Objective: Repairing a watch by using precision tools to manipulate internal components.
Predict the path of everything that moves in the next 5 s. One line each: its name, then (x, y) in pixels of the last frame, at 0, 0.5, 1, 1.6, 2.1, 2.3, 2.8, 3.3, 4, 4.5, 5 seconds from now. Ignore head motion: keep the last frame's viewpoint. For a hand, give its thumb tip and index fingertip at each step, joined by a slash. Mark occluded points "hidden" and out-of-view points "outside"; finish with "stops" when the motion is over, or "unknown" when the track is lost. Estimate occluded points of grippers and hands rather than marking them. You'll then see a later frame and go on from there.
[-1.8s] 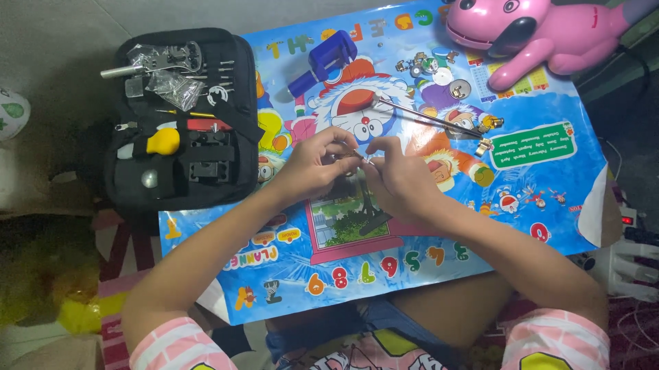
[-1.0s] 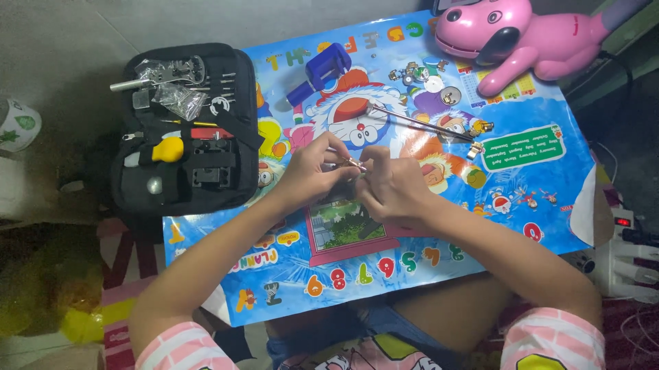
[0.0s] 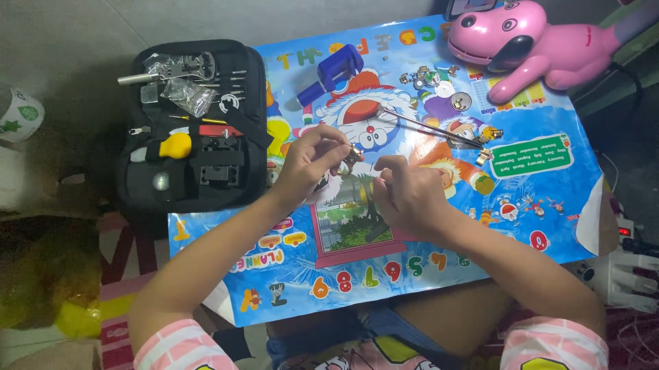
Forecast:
gold metal wristwatch: (349, 158) (353, 173) (345, 178) (347, 171) (340, 159) (345, 159) (362, 172) (361, 165) (350, 163) stops
left hand: (350, 145)/(354, 144) (355, 164)/(361, 165) (359, 161)/(361, 162) (365, 171)/(358, 168) (352, 161)/(356, 149) (343, 171)/(357, 144) (366, 176)/(369, 154) (356, 158)/(369, 155) (344, 151)/(359, 160) stops
right hand: (377, 176)/(378, 165) (367, 174)/(363, 166) (425, 138)/(426, 135) (489, 110)/(500, 117) (497, 135)/(513, 121) (492, 148)/(504, 141) (383, 180)/(380, 172) (366, 176)/(362, 176) (375, 180)/(368, 170) (370, 182)/(368, 174) (370, 184)/(368, 175)

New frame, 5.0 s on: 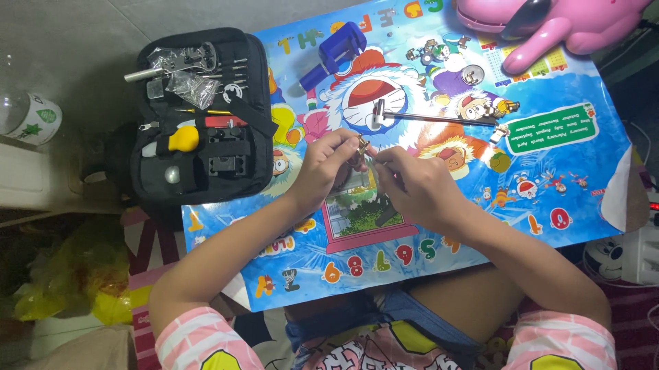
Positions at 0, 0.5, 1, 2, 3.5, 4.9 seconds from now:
gold metal wristwatch: (361, 150) (363, 150) (365, 151) (365, 157) (375, 177) (321, 132)
left hand: (355, 139)/(367, 150) (361, 140)/(372, 151) (368, 144)/(372, 155) (375, 165)/(370, 165) (377, 178)/(378, 177) (330, 123)/(337, 132)
right hand: (379, 170)/(377, 160) (385, 163)/(377, 160) (381, 158)/(380, 163) (387, 160)/(389, 165) (376, 163)/(389, 181) (398, 142)/(411, 143)

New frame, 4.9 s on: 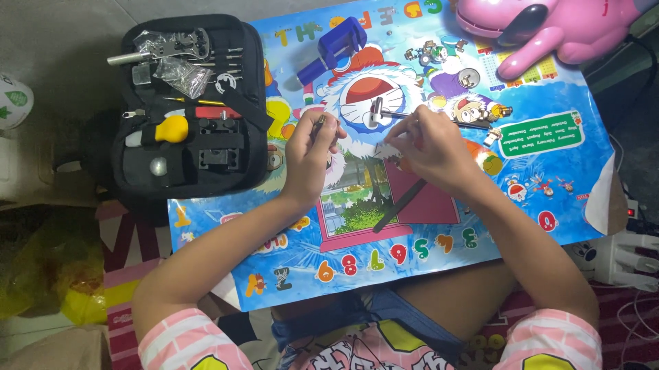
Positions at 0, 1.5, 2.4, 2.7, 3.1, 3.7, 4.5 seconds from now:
gold metal wristwatch: (321, 127) (332, 129) (337, 127) (336, 129) (331, 124) (335, 123) (338, 121)
small watchmaker's hammer: (428, 119) (428, 119) (429, 83) (431, 63) stops
left hand: (332, 118)/(338, 128) (336, 124)/(343, 121) (341, 125)/(347, 124) (340, 123)/(347, 123) (343, 125)/(339, 117) (339, 122)/(344, 126) (338, 123)/(345, 116)
right hand: (396, 140)/(411, 141) (492, 124)/(500, 116) (419, 92)/(420, 78) (425, 88)/(421, 95) (411, 120)/(420, 125) (413, 122)/(407, 122) (489, 89)/(493, 83)

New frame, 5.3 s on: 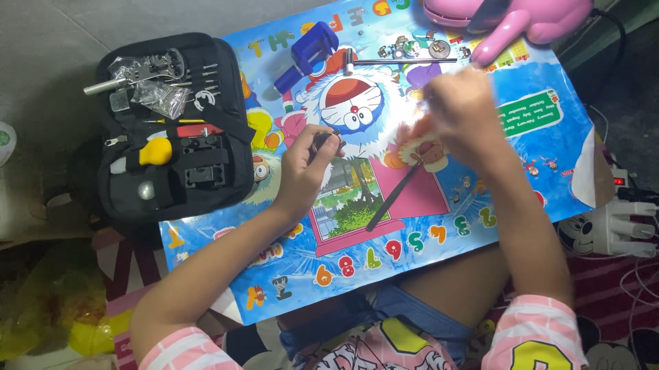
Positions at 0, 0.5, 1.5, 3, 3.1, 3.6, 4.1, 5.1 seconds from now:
gold metal wristwatch: (326, 143) (328, 139) (330, 144) (334, 143) (333, 141) (339, 167) (345, 170) (347, 167)
left hand: (334, 143)/(339, 139) (334, 140)/(339, 135) (336, 137)/(343, 143) (337, 138)/(347, 139) (334, 135)/(347, 137) (334, 159)/(344, 155) (335, 164)/(340, 155) (358, 171)/(359, 164)
right hand: (417, 120)/(427, 101) (501, 96)/(488, 84) (420, 112)/(423, 118) (416, 133)/(415, 132) (408, 136)/(406, 134) (364, 167)/(360, 163) (362, 174)/(355, 170) (367, 167)/(364, 168)

